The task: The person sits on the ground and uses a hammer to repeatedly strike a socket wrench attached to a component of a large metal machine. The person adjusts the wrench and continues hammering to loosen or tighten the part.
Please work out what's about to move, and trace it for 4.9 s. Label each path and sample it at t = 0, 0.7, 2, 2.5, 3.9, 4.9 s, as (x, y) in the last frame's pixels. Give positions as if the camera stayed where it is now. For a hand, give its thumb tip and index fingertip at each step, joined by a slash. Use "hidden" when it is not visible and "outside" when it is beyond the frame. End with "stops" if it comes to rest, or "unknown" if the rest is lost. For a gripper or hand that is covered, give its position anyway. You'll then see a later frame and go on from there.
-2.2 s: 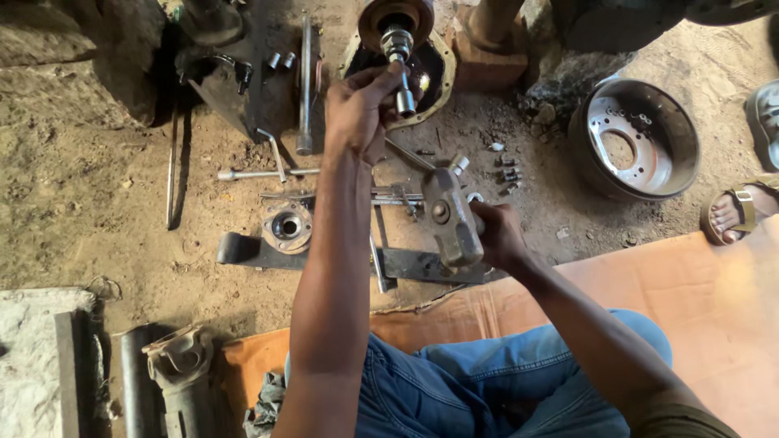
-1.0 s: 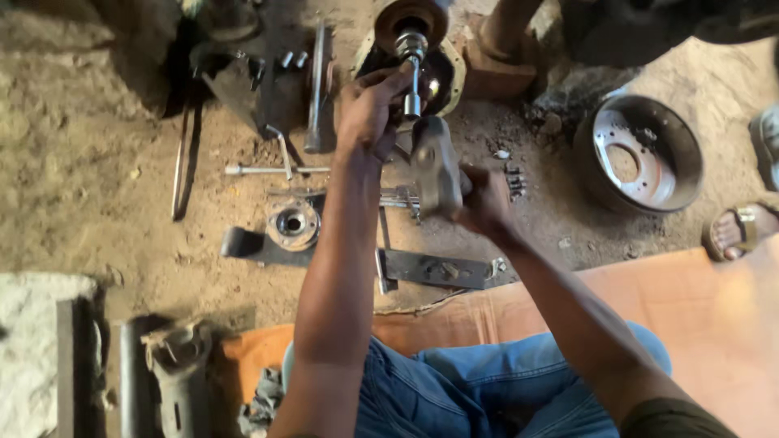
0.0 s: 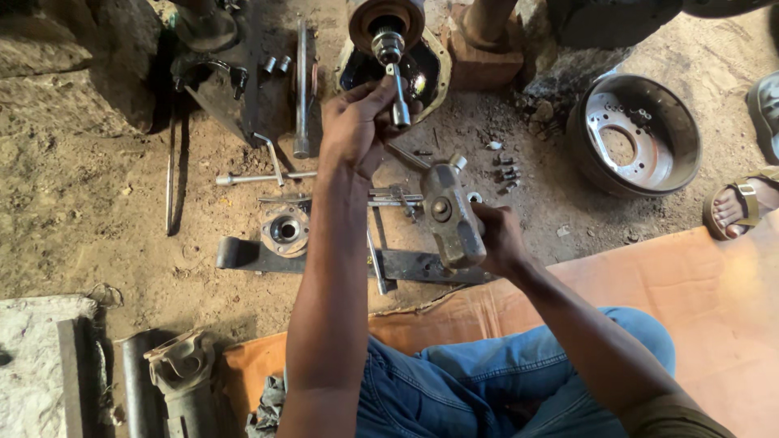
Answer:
short sledgehammer: (455, 217) (450, 250) stops
chrome socket extension bar: (398, 96) (376, 91) (340, 137) (325, 138) (321, 138) (343, 148)
left hand: (388, 82)/(394, 83) (371, 58)/(391, 72) (363, 132)/(361, 140) (350, 128)/(349, 134) (347, 134)/(342, 132) (358, 157)/(355, 143)
right hand: (454, 242)/(460, 220) (465, 259)/(471, 249) (425, 185)/(423, 202) (397, 26)/(372, 52) (407, 23)/(383, 53) (383, 363)/(360, 354)

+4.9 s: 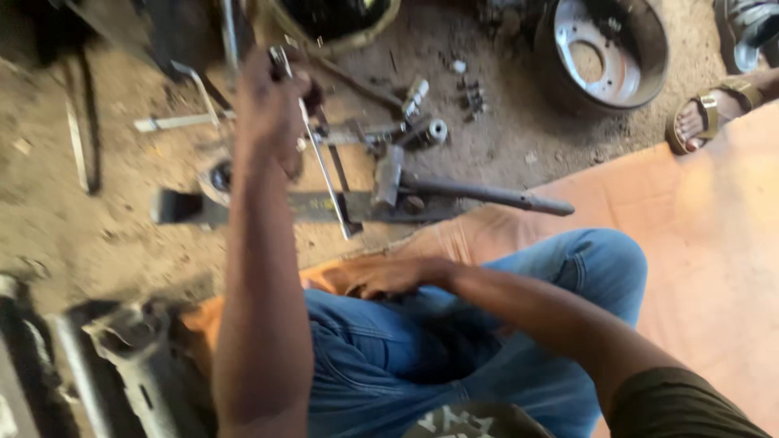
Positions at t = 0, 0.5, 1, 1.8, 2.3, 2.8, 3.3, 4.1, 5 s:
chrome socket extension bar: (284, 68) (306, 89) (302, 66) (295, 20) (318, 25) (326, 31) (332, 37) (462, 144) (442, 160)
left hand: (304, 79)/(297, 61) (309, 77)/(307, 61) outside outside (347, 0)/outside (358, 26)/(351, 16) (364, 40)/(361, 33) (481, 131)/(472, 120) (361, 27)/(363, 20)
right hand: (361, 307)/(336, 301) (394, 293)/(370, 289) (404, 237)/(401, 228) (409, 260)/(402, 248) (410, 261)/(405, 247) (409, 260)/(403, 245) (410, 261)/(403, 247) (455, 159)/(442, 149) (440, 169)/(431, 182)

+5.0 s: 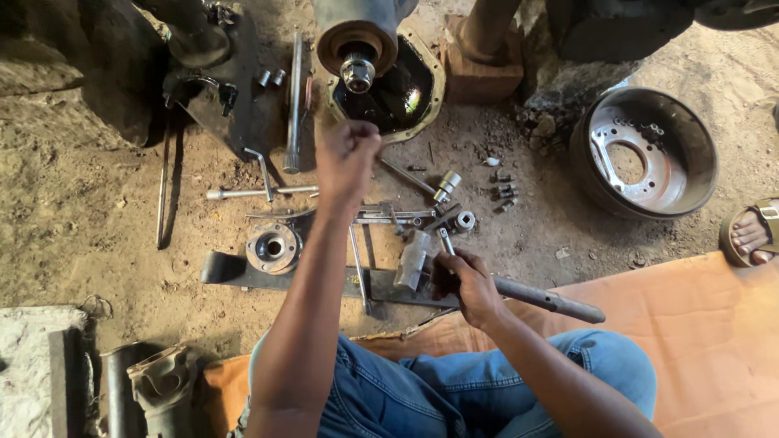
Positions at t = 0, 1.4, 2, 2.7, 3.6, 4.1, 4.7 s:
left hand: (375, 137)/(377, 132) (377, 74)/(330, 59) (320, 69)/(379, 82) (345, 78)/(366, 102) (288, 66)/(313, 92) (334, 78)/(372, 108) (350, 76)/(365, 90)

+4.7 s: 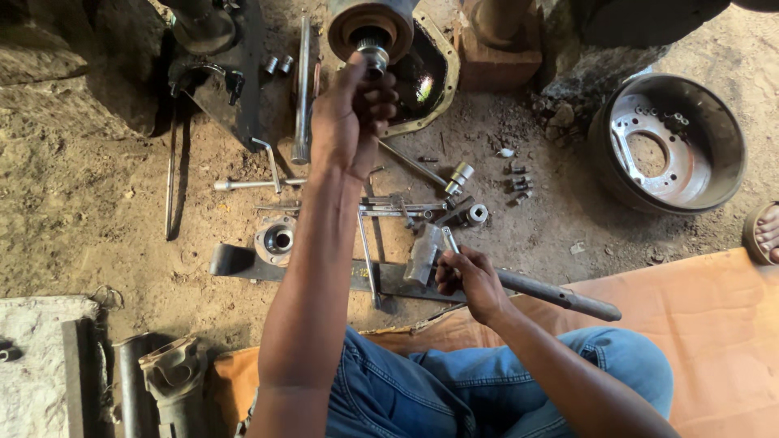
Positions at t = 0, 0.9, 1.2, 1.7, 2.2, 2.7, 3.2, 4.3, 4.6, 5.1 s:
short sledgehammer: (439, 259) (439, 259) (439, 259) (439, 259) (439, 259) (439, 259) (453, 262) (450, 257) (433, 239) (404, 194)
chrome socket extension bar: (452, 243) (451, 244) (456, 235) (405, 163) (364, 102) (364, 112) (370, 120) (369, 111) stops
splined pinion shaft with nut: (371, 60) (370, 52) (364, 57) (353, 61) stops
left hand: (360, 59)/(375, 74) (371, 54)/(385, 80) (364, 61)/(381, 84) (341, 81)/(354, 101) (347, 102)/(361, 103) (353, 99)/(366, 111) (358, 99)/(371, 97) (361, 91)/(374, 94) stops
right hand: (449, 252)/(442, 265) (448, 253)/(441, 268) (452, 245)/(444, 251) (408, 186)/(400, 192) (354, 134)/(351, 135) (368, 153)/(368, 168) (463, 286)/(466, 258) (446, 279)/(459, 254) (426, 237)/(434, 220) (397, 199)/(410, 194)

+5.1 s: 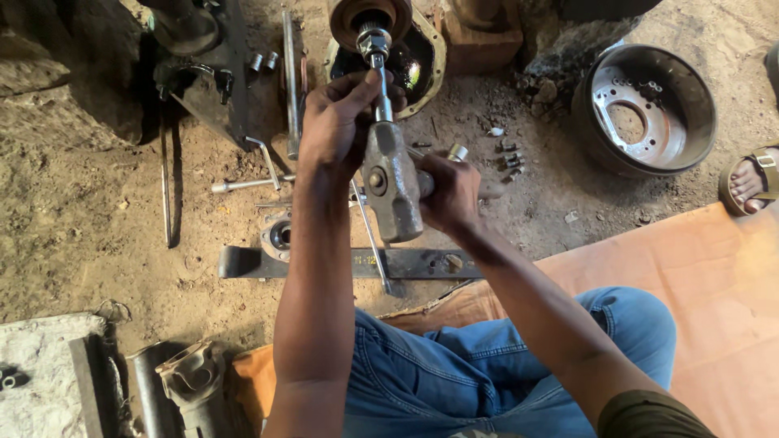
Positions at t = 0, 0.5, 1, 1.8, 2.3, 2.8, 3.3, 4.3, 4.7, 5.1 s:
short sledgehammer: (400, 181) (458, 221) (623, 171) (447, 233) (422, 190) (442, 294) (450, 207) (412, 175) (500, 363) (440, 231)
left hand: (376, 76)/(387, 80) (378, 83)/(387, 81) (378, 74)/(381, 68) (374, 74)/(383, 80) (374, 76)/(381, 81) (374, 74)/(381, 75) (375, 76)/(378, 70) (375, 73)/(380, 72) (374, 64)/(381, 63) (377, 79)/(375, 73)
right hand: (404, 180)/(416, 174) (456, 206)/(473, 187) (558, 177)/(566, 177) (453, 235)/(454, 208) (435, 198)/(433, 172) (438, 243)/(444, 233) (462, 217)/(472, 198) (422, 185)/(434, 170) (439, 225)/(446, 202) (456, 241)/(454, 213)

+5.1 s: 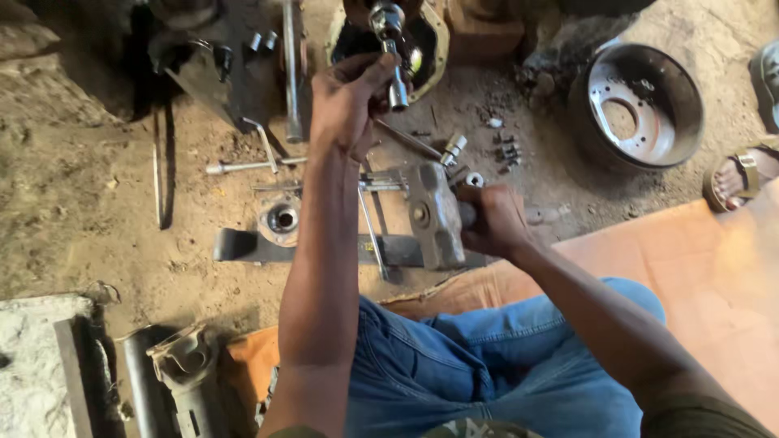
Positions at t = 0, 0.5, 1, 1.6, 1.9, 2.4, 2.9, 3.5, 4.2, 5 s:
short sledgehammer: (443, 217) (427, 197) (420, 160) (503, 362) (440, 202) (444, 224) (417, 161) (435, 160) (446, 222) (416, 159)
left hand: (391, 56)/(385, 52) (389, 49)/(387, 50) (390, 45)/(400, 63) (392, 45)/(398, 53) (398, 52)/(394, 53) (388, 50)/(390, 56) (388, 49)/(391, 55) (403, 47)/(403, 52) (390, 51)/(391, 55) (385, 43)/(392, 50)
right hand: (458, 227)/(456, 200) (437, 197)/(443, 175) (424, 173)/(441, 157) (448, 208)/(444, 187) (440, 202)/(442, 178) (460, 231)/(461, 209) (423, 178)/(433, 153) (436, 176)/(444, 161) (454, 231)/(455, 209) (420, 177)/(434, 157)

